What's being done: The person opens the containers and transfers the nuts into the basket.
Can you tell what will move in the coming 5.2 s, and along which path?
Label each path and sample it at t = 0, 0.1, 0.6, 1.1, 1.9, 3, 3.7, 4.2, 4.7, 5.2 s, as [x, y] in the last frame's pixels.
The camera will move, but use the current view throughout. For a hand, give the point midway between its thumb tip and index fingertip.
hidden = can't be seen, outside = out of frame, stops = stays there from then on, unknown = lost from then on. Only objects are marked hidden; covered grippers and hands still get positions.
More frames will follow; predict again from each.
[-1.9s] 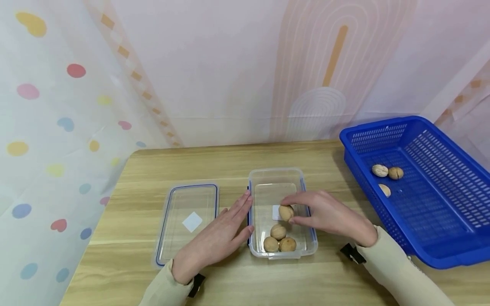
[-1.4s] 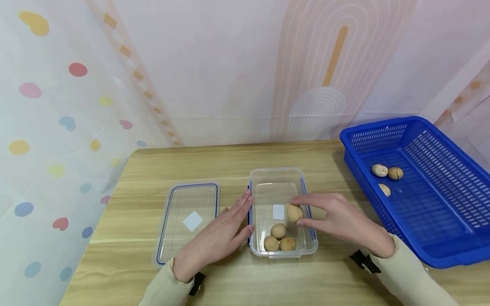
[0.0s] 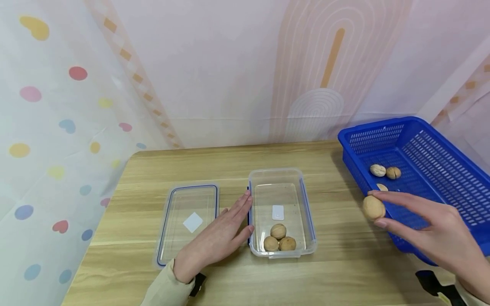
light brown walnut: [374, 207] [384, 205] [416, 191] [425, 177] [408, 168] [395, 187] stops
right hand: [359, 208] [368, 205] [403, 186] [411, 171] [392, 165] [378, 185] [385, 180] [391, 169] [374, 181] [343, 201]

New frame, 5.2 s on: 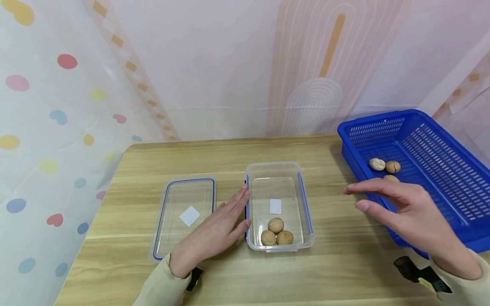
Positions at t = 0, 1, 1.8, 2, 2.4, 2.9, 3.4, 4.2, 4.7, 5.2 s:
pale ridged walnut: [276, 225] [276, 225] [276, 225] [276, 225] [276, 225] [276, 226] [274, 222] [273, 214] [284, 213] [305, 214]
right hand: [341, 197] [273, 209] [262, 218] [262, 221] [262, 224] [264, 225] [262, 221] [261, 214] [272, 212] [292, 213]

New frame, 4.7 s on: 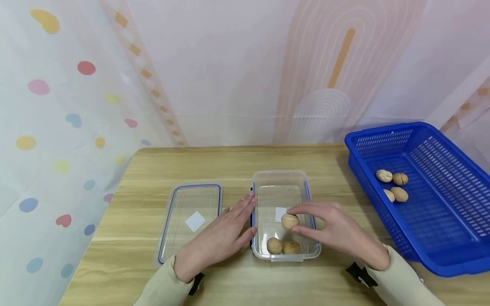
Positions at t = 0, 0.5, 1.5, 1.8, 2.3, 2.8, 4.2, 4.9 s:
pale ridged walnut: [290, 221] [312, 223] [385, 213] [399, 206] [420, 187] [431, 172] [419, 178] [416, 188]
right hand: [278, 219] [299, 222] [369, 212] [384, 204] [407, 181] [417, 166] [405, 174] [402, 183]

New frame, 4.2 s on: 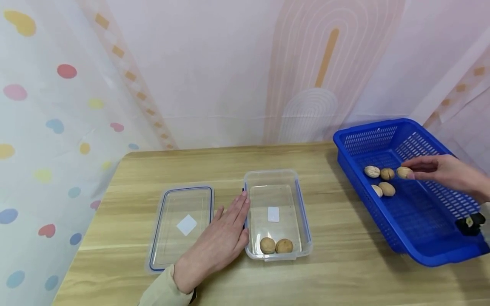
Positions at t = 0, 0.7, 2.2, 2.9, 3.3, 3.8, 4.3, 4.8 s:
pale ridged walnut: [405, 173] [402, 182] [398, 184] stops
right hand: [391, 169] [389, 179] [391, 162] [394, 164] [382, 171] [341, 201] [303, 219] [278, 229]

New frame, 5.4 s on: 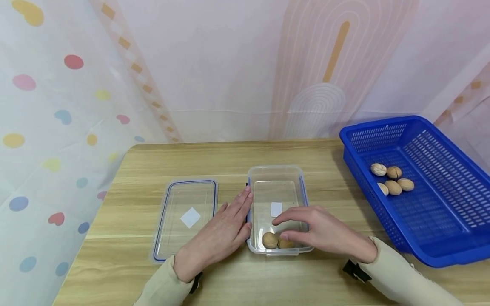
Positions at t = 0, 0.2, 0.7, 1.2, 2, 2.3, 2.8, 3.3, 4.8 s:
round tan walnut: [270, 241] [270, 241] [270, 241] [270, 240] [269, 240] [271, 235] [280, 228] [294, 221] [381, 207]
right hand: [265, 229] [262, 229] [256, 233] [256, 237] [256, 238] [259, 234] [268, 225] [285, 220] [369, 207]

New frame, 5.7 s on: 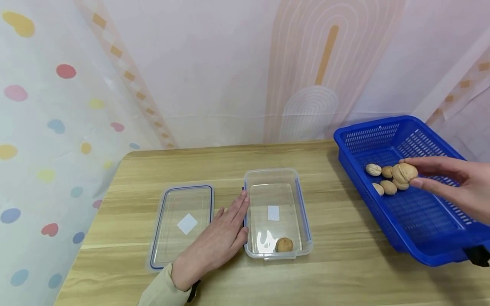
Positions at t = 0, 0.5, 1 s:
round tan walnut: [405, 173] [394, 162] [381, 157]
right hand: [395, 167] [382, 159] [368, 154]

